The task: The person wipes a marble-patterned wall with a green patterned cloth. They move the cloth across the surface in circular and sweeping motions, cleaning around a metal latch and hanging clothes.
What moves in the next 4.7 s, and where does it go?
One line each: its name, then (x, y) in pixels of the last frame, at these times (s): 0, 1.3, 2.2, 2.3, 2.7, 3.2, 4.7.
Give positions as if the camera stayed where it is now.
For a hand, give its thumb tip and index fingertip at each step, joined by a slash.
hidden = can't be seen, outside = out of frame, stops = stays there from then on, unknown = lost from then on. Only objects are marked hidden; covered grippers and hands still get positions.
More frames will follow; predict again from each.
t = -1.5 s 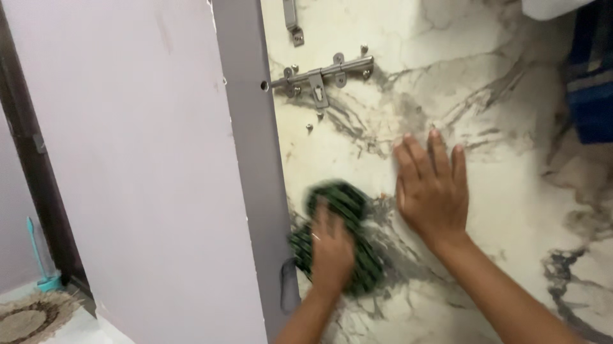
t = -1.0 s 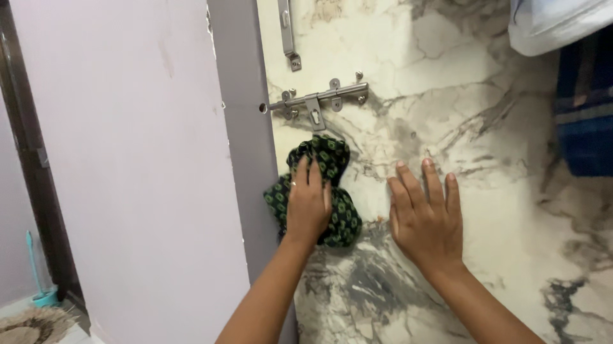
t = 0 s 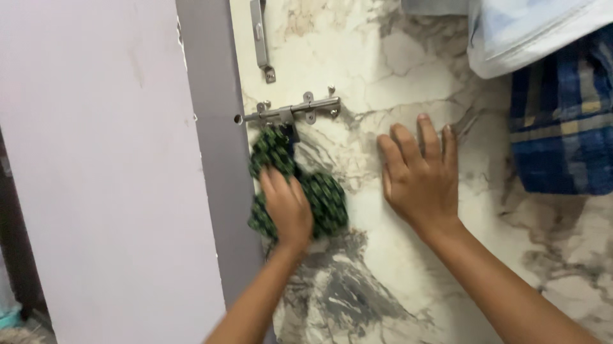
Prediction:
green patterned cloth: (294, 186) (496, 172) (338, 221) (335, 241) (333, 229) (444, 145) (470, 171)
left hand: (292, 177)/(277, 169) (372, 159)/(371, 147) (320, 288)/(287, 252) (318, 288)/(282, 252) (309, 293)/(279, 251) (329, 263)/(307, 233) (323, 278)/(301, 242)
right hand: (390, 157)/(387, 138) (460, 185)/(476, 155) (313, 259)/(324, 240) (316, 264)/(312, 257) (315, 240)/(309, 231) (420, 147)/(412, 138) (444, 161)/(426, 160)

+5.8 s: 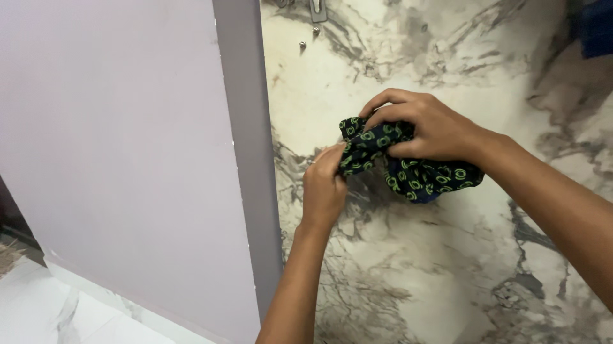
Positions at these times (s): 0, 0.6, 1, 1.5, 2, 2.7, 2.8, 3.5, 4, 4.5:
green patterned cloth: (407, 161) (411, 136) (398, 136) (353, 150) (448, 57) (467, 71) (459, 70) outside (444, 171) (430, 184)
left hand: (338, 167)/(350, 138) (397, 156)/(402, 154) (309, 171)/(314, 134) (288, 188)/(277, 146) (292, 189)/(283, 151) (323, 185)/(296, 144) (323, 181)/(297, 143) (353, 186)/(343, 135) (364, 198)/(352, 144) (389, 215)/(347, 152)
right hand: (391, 148)/(367, 132) (368, 141)/(363, 120) (382, 164)/(360, 152) (333, 195)/(320, 162) (375, 82)/(395, 41) (406, 84)/(425, 47) (394, 75)/(431, 36) outside (397, 173)/(407, 149) (386, 183)/(398, 174)

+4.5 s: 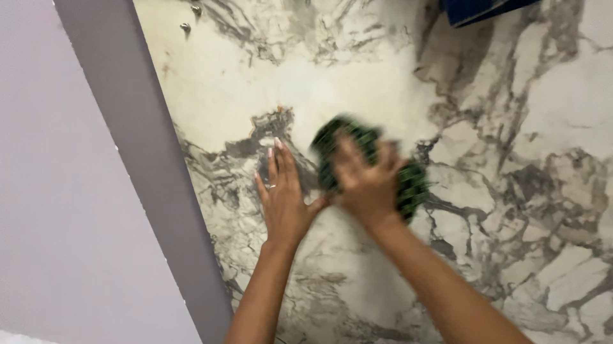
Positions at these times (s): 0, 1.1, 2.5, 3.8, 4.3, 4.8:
green patterned cloth: (370, 167) (439, 129) (381, 203) (358, 200) (337, 217) (413, 147)
left hand: (334, 204)/(281, 145) (331, 208)/(283, 146) (325, 214)/(280, 159) (304, 230)/(271, 170) (275, 202)/(259, 180) (260, 202)/(255, 196)
right hand: (327, 172)/(339, 161) (384, 138)/(412, 105) (348, 211)/(347, 196) (313, 222)/(319, 190) (319, 238)/(310, 219) (359, 162)/(391, 128)

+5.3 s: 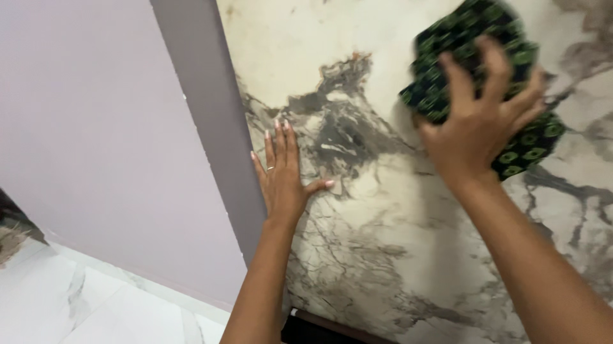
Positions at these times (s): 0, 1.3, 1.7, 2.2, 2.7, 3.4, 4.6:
green patterned cloth: (482, 88) (373, 164) (398, 160) (354, 135) (290, 137) (275, 144) (306, 127)
left hand: (333, 189)/(287, 126) (363, 171)/(336, 131) (412, 184)/(396, 137) (341, 171)/(339, 125) (306, 156)/(264, 149) (293, 164)/(256, 152) (312, 152)/(277, 132)
right hand: (406, 105)/(449, 71) (356, 181)/(351, 130) (425, 91)/(446, 72) (429, 117)/(422, 107) (436, 120)/(428, 104) (432, 123)/(420, 103) (431, 122)/(421, 104)

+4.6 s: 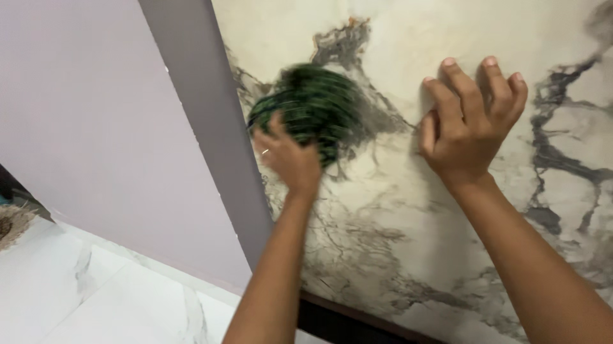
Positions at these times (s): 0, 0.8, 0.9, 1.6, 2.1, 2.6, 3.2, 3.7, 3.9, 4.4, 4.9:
green patterned cloth: (306, 113) (291, 101) (265, 113) (300, 81) (380, 92) (380, 109) (401, 111) outside outside (430, 134) outside
left hand: (313, 140)/(276, 118) (302, 124)/(260, 110) (282, 126)/(238, 119) (311, 99)/(263, 83) (371, 116)/(347, 75) (378, 125)/(350, 96) (408, 120)/(382, 99) outside outside (431, 161)/(399, 128) (564, 153)/(600, 105)
right hand: (443, 107)/(433, 87) (444, 109)/(431, 94) (443, 110)/(432, 94) (443, 113)/(434, 93) (382, 139)/(381, 125) (378, 138)/(370, 97) (411, 142)/(396, 106) outside outside (418, 167)/(404, 128) outside

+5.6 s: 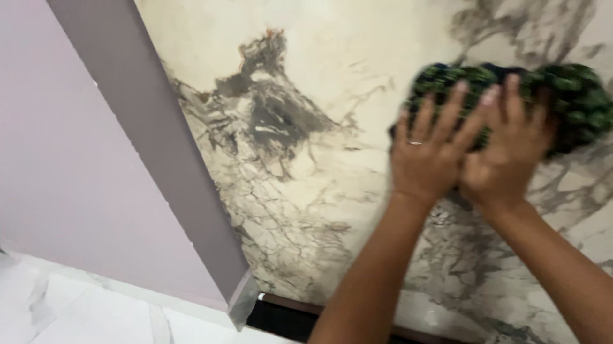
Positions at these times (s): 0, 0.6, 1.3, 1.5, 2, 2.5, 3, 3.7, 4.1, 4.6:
green patterned cloth: (503, 115) (411, 81) (496, 116) (400, 120) (397, 123) (603, 145) (398, 126) (263, 122) (264, 159) (252, 180)
left hand: (476, 135)/(483, 102) (368, 106)/(378, 68) (478, 131)/(495, 99) (387, 144)/(379, 104) (362, 138)/(372, 102) (611, 185)/outside (390, 155)/(380, 115) (252, 143)/(228, 111) (259, 174)/(236, 147) (260, 190)/(226, 169)
right hand: (482, 141)/(496, 93) (401, 102)/(395, 60) (477, 133)/(506, 96) (384, 150)/(391, 103) (381, 157)/(388, 111) (577, 192)/outside (376, 160)/(392, 117) (257, 152)/(237, 118) (262, 186)/(244, 155) (257, 202)/(237, 178)

